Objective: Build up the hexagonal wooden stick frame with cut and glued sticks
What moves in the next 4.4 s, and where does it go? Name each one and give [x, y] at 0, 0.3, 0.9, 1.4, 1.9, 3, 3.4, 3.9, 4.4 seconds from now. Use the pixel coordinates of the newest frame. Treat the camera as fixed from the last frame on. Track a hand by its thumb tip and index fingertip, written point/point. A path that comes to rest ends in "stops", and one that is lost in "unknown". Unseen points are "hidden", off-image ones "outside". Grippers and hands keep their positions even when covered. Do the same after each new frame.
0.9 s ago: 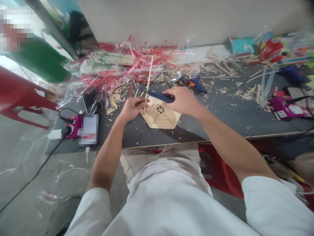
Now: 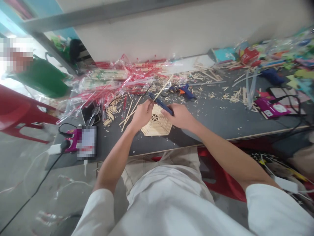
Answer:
blue cutting pliers: [162, 105] [161, 106] [160, 107] [163, 108] [156, 121] [212, 113] stops
bunch of short wooden sticks: [152, 103] [152, 104] [152, 105] [155, 106] [149, 123] [137, 95] [142, 92] [145, 93] [155, 100]
long thin wooden stick: [162, 90] [161, 92] [160, 94] [162, 94] [154, 110] [144, 92] [146, 90] [148, 86] [155, 97]
left hand: [152, 103]/[156, 105] [152, 105]/[155, 106] [151, 106]/[156, 108] [153, 107]/[157, 110] [146, 127]/[149, 131] [140, 96]/[138, 100] [142, 95]/[141, 97] [148, 94]/[145, 98] [157, 104]/[154, 111]
right hand: [161, 111]/[167, 115] [159, 111]/[168, 116] [160, 113]/[169, 118] [162, 113]/[173, 120] [157, 127]/[171, 131] [211, 118]/[221, 111] [213, 117]/[224, 108] [203, 112]/[208, 105] [154, 102]/[154, 101]

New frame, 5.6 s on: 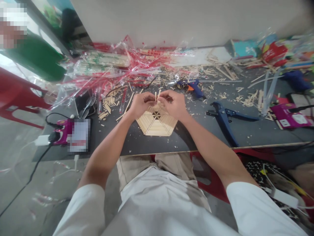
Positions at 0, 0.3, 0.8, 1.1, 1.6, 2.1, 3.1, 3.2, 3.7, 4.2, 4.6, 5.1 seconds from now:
blue cutting pliers: [225, 118] [225, 118] [225, 118] [225, 118] [225, 118] [225, 118] [225, 118] [225, 118] [225, 118] [225, 118] [225, 118] [213, 121]
bunch of short wooden sticks: [156, 98] [157, 97] [158, 98] [157, 98] [158, 98] [158, 98] [158, 100] [159, 100] [161, 106] [157, 107] stops
left hand: [156, 104]/[155, 102] [156, 103]/[155, 102] [157, 104]/[155, 103] [156, 105]/[155, 103] [157, 104]/[156, 103] [157, 104]/[157, 104] [157, 104]/[156, 107] [159, 103]/[158, 107] [167, 104]/[166, 110] [163, 107]/[161, 110] stops
right hand: [157, 98]/[157, 99] [156, 98]/[158, 99] [157, 99]/[158, 100] [157, 99]/[157, 100] [157, 99]/[158, 100] [158, 99]/[159, 101] [157, 99]/[161, 101] [158, 98]/[163, 100] [157, 99]/[165, 101] [179, 106]/[181, 102] [221, 128]/[234, 112] [215, 128]/[211, 119]

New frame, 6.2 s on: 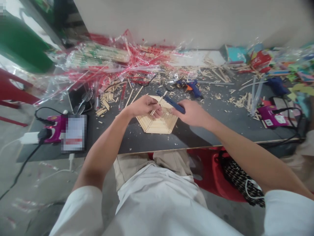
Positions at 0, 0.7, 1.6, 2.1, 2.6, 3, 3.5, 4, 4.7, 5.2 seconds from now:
blue cutting pliers: [173, 104] [172, 104] [170, 101] [185, 93] [214, 113] [215, 114] stops
bunch of short wooden sticks: [156, 108] [156, 108] [153, 106] [132, 82] [134, 91] [135, 90] [141, 82] [143, 84] [153, 94] [151, 96]
long thin wooden stick: [136, 97] [136, 97] [136, 97] [136, 97] [136, 97] [138, 89] [150, 78] [166, 67] [173, 73] [165, 76]
left hand: [160, 108]/[160, 113] [159, 107]/[160, 112] [157, 106]/[157, 111] [134, 88]/[136, 91] [136, 96]/[133, 97] [135, 93]/[133, 96] [147, 76]/[143, 87] [148, 81]/[149, 86] [150, 97]/[153, 98] [151, 98]/[150, 101]
right hand: [170, 110]/[178, 114] [169, 110]/[180, 114] [168, 107]/[177, 112] [183, 101]/[189, 106] [209, 119]/[217, 110] [210, 117]/[221, 113] [169, 101]/[168, 98] [155, 90]/[159, 95] [161, 87]/[161, 90] [154, 94]/[157, 99]

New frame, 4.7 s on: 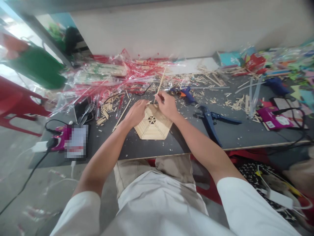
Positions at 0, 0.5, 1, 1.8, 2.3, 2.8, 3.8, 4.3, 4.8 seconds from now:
long thin wooden stick: [160, 85] [151, 89] [150, 88] [144, 96] [144, 94] [150, 89] [152, 90] [153, 90] [157, 86]
left hand: [145, 105]/[149, 106] [147, 106]/[146, 109] [145, 100]/[145, 104] [148, 108]/[149, 104] [148, 109]/[152, 100] [148, 110]/[153, 100] [150, 110]/[148, 113] [150, 110]/[143, 113] [153, 108]/[152, 110]
right hand: [155, 96]/[156, 98] [147, 103]/[152, 107] [149, 101]/[149, 103] [146, 106]/[147, 107] [145, 107]/[148, 108] [146, 106]/[150, 106] [145, 106]/[151, 108] [145, 107]/[151, 107] [146, 103]/[153, 105]

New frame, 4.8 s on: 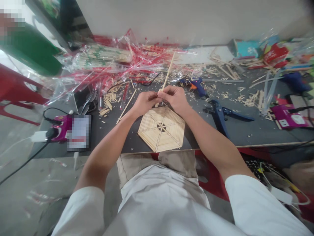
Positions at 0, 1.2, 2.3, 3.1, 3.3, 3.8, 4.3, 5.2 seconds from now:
blue cutting pliers: [221, 115] [223, 119] [177, 100] [172, 100] [170, 100] [197, 108] [235, 115] [234, 115]
bunch of short wooden sticks: [160, 94] [153, 95] [155, 101] [155, 102] [151, 102] [132, 92] [141, 102] [156, 94]
long thin wooden stick: [168, 75] [158, 75] [164, 88] [167, 86] [166, 85] [166, 82] [166, 82] [163, 80]
left hand: [161, 100]/[159, 102] [156, 93]/[157, 98] [160, 102]/[159, 107] [158, 103]/[158, 107] [156, 103]/[156, 108] [132, 93]/[130, 98] [139, 105]/[137, 104] [158, 99]/[159, 98]
right hand: [155, 94]/[161, 96] [213, 122]/[226, 105] [174, 109]/[180, 111] [167, 105]/[178, 112] [169, 106]/[177, 112] [195, 113]/[199, 107] [228, 117]/[245, 109] [165, 85]/[164, 84]

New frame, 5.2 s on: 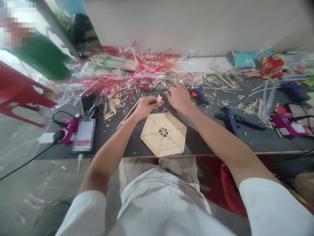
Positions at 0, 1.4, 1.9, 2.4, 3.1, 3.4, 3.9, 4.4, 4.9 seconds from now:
blue cutting pliers: [233, 121] [233, 121] [233, 121] [233, 121] [233, 121] [233, 121] [233, 121] [233, 121] [234, 128]
bunch of short wooden sticks: [159, 100] [158, 99] [160, 100] [163, 99] [166, 98] [166, 98] [160, 102] stops
long thin wooden stick: [166, 87] [163, 97] [163, 97] [166, 97] [170, 94] [171, 94] [164, 97] stops
left hand: [161, 105]/[162, 104] [161, 105]/[159, 101] [159, 105]/[158, 91] [160, 106]/[160, 90] [165, 105]/[165, 105] [167, 105]/[166, 108] [166, 105]/[163, 107] stops
right hand: [168, 92]/[167, 91] [160, 101]/[161, 101] [158, 101]/[161, 103] [157, 101]/[162, 103] [160, 99]/[165, 103] [161, 98]/[166, 103] [195, 102]/[198, 99] [227, 132]/[246, 119] [241, 135]/[241, 128]

